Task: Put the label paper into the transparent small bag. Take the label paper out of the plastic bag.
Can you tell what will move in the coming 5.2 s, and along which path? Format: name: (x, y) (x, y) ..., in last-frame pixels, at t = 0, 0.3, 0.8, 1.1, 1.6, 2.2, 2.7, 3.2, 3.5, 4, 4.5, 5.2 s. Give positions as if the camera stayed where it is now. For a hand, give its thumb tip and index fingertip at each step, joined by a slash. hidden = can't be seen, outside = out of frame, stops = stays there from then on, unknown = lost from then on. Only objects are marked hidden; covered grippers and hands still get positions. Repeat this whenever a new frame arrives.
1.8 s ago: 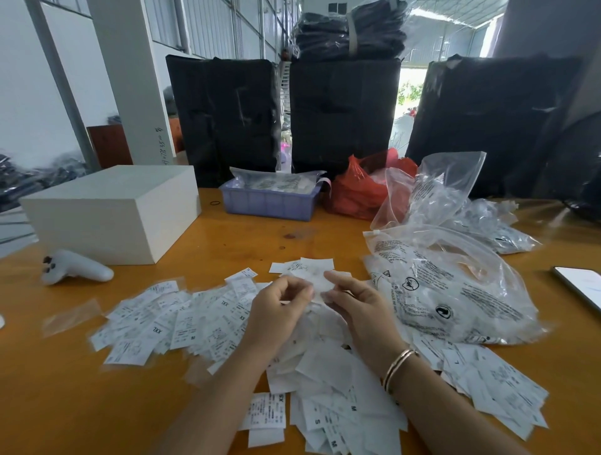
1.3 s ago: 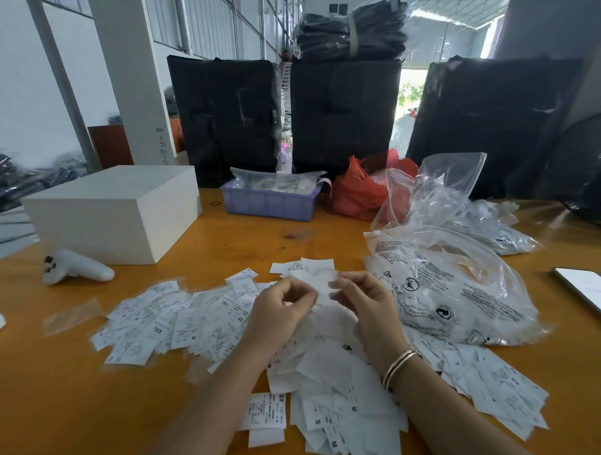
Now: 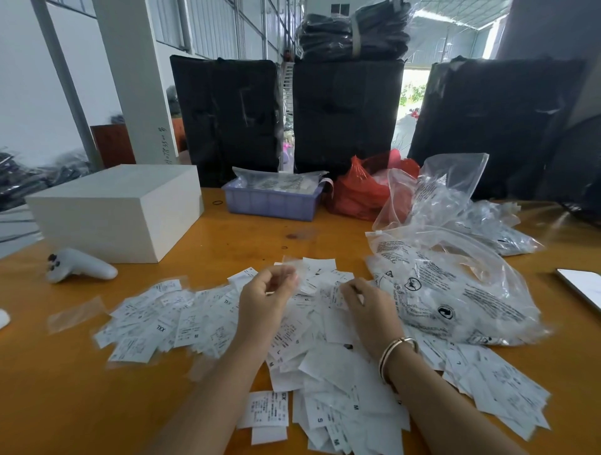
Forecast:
small transparent bag: (299, 274) (305, 281) (319, 285) (320, 287) (316, 291) (314, 291) (311, 282) (313, 288) (308, 287) (308, 291) (266, 281) hidden
white printed label: (342, 294) (352, 275) (355, 271) (359, 277) (362, 264) (352, 273) (354, 272) (350, 274) (335, 286) (317, 292) (266, 281) hidden
left hand: (294, 271)/(294, 269) (308, 285)/(308, 276) (315, 293)/(314, 278) (315, 295)/(317, 280) (313, 282)/(327, 284) (315, 283)/(328, 282) (312, 282)/(318, 271) (317, 281)/(327, 277) (314, 281)/(320, 280) (314, 285)/(318, 277) (278, 269)/(276, 268) (273, 282)/(278, 275)
right hand: (343, 283)/(342, 300) (358, 279)/(359, 273) (359, 278)/(367, 280) (349, 283)/(352, 276) (359, 268)/(362, 270) (347, 272)/(339, 276) (351, 271)/(346, 277) (346, 274)/(341, 277) (330, 288)/(334, 298) (325, 290)/(316, 276) (383, 242)/(378, 222) (423, 268)/(429, 280)

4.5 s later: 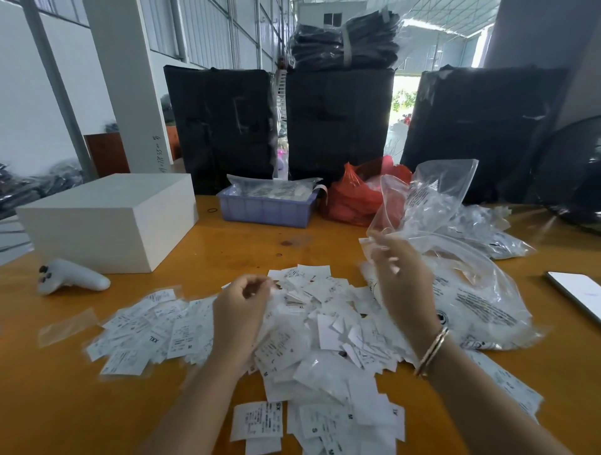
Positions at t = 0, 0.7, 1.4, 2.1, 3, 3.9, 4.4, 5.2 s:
small transparent bag: hidden hidden (312, 305) (292, 289) (288, 283) (298, 293) (297, 295) (298, 298)
left hand: (272, 278)/(269, 276) (268, 290)/(272, 284) (329, 308)/(321, 297) (293, 284)/(296, 298) (290, 282)/(283, 272) (306, 296)/(303, 296) (311, 290)/(309, 288) (309, 292)/(311, 292)
right hand: (376, 249)/(370, 229) (416, 273)/(423, 285) (322, 311)/(310, 298) (340, 308)/(331, 296) (347, 285)/(346, 303) (337, 288)/(336, 287) (342, 287)/(339, 291) (331, 298)/(327, 301)

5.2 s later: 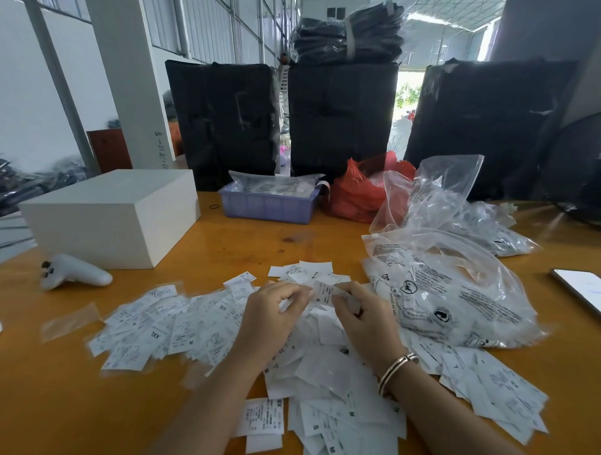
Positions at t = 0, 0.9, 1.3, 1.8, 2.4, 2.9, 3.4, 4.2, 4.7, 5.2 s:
white printed label: (334, 296) (335, 290) (339, 286) (340, 289) (334, 306) (316, 297) (307, 292) hidden hidden hidden
left hand: (311, 288)/(313, 288) (310, 286)/(314, 284) (307, 283)/(316, 284) (308, 282)/(318, 294) (318, 298)/(320, 294) (321, 302)/(319, 284) (314, 292)/(310, 274) (279, 291)/(275, 274) (285, 294)/(287, 281) (316, 289)/(313, 272)
right hand: (332, 295)/(329, 297) (338, 289)/(334, 293) (340, 287)/(336, 288) (340, 288)/(335, 292) (343, 311)/(331, 296) (331, 295)/(325, 271) (333, 293)/(322, 275) (412, 274)/(421, 285) (411, 269)/(421, 270) (332, 282)/(341, 256)

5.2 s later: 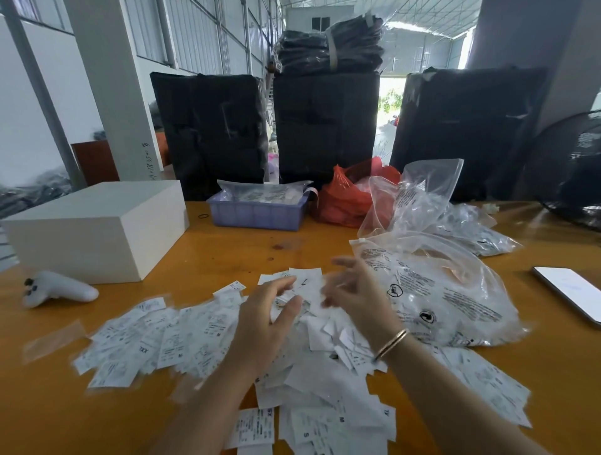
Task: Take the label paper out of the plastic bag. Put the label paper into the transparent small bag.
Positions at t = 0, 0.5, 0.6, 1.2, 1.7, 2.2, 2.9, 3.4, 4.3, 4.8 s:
small transparent bag: (324, 284) (304, 306) (303, 310) (282, 294) (276, 291) (278, 290) (279, 296) (278, 299) (287, 303) (296, 304)
white printed label: hidden hidden hidden hidden hidden (327, 293) (325, 289) (314, 298) (290, 303) (296, 304)
left hand: (303, 296)/(301, 279) (296, 300)/(302, 299) (303, 304)/(309, 297) (281, 287)/(284, 292) (274, 292)/(269, 272) (276, 284)/(277, 280) (286, 284)/(289, 290) (291, 285)/(291, 290) (302, 299)/(304, 294) (282, 276)/(292, 269)
right hand: (320, 288)/(327, 262) (310, 302)/(307, 311) (306, 306)/(305, 314) (332, 311)/(327, 294) (320, 309)/(318, 291) (333, 287)/(327, 287) (319, 293)/(320, 297) (312, 301)/(312, 303) (307, 298)/(297, 300) (324, 305)/(315, 303)

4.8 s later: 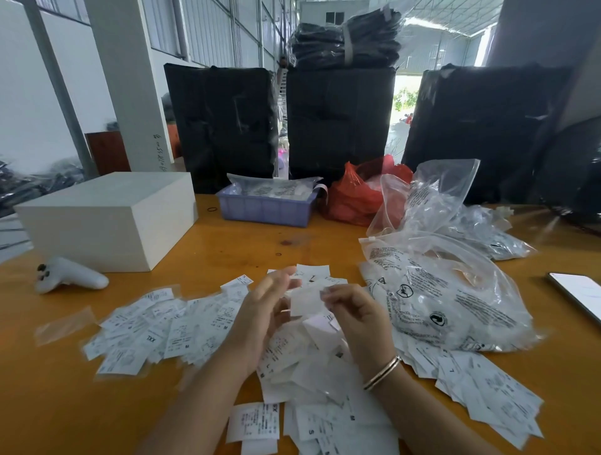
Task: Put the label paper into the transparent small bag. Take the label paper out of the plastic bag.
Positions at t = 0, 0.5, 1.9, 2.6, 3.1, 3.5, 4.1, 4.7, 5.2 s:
small transparent bag: (305, 300) (235, 295) (231, 305) stops
white printed label: (305, 300) (235, 295) (231, 305) stops
small transparent bag: hidden hidden (315, 285) (288, 293) (297, 298) (302, 301) stops
white printed label: hidden hidden hidden (325, 319) (344, 304) (339, 296) (341, 293) (338, 296) (333, 301)
left hand: (291, 272)/(301, 265) (230, 291)/(227, 268) (311, 296)/(309, 274) (293, 286)/(293, 291) (304, 293)/(304, 292) (312, 299)/(312, 290) (319, 306)/(320, 300) (317, 304)/(316, 298) (313, 297)/(315, 297)
right hand: (332, 302)/(324, 300) (427, 247)/(412, 238) (330, 281)/(326, 287) (311, 322)/(322, 319) (339, 315)/(330, 309) (340, 291)/(336, 266) (335, 288)/(338, 286) (331, 295)/(335, 294) (323, 300)/(328, 294)

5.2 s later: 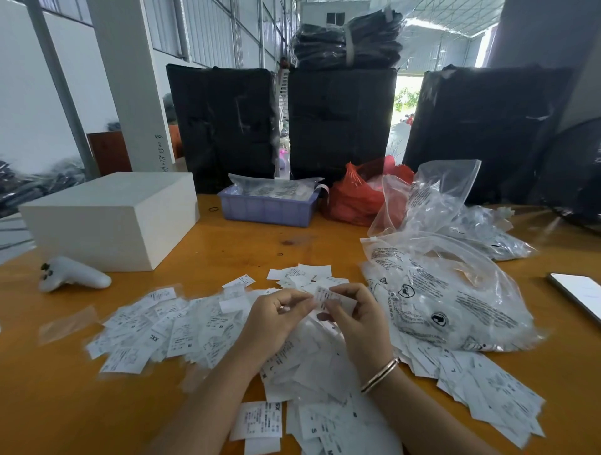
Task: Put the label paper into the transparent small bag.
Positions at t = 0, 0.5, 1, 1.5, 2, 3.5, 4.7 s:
left hand: (316, 297)/(317, 297) (315, 299)/(316, 297) (314, 296)/(312, 292) (312, 294)/(314, 295) (313, 297)/(319, 299) (305, 287)/(313, 297) (307, 288)/(315, 304)

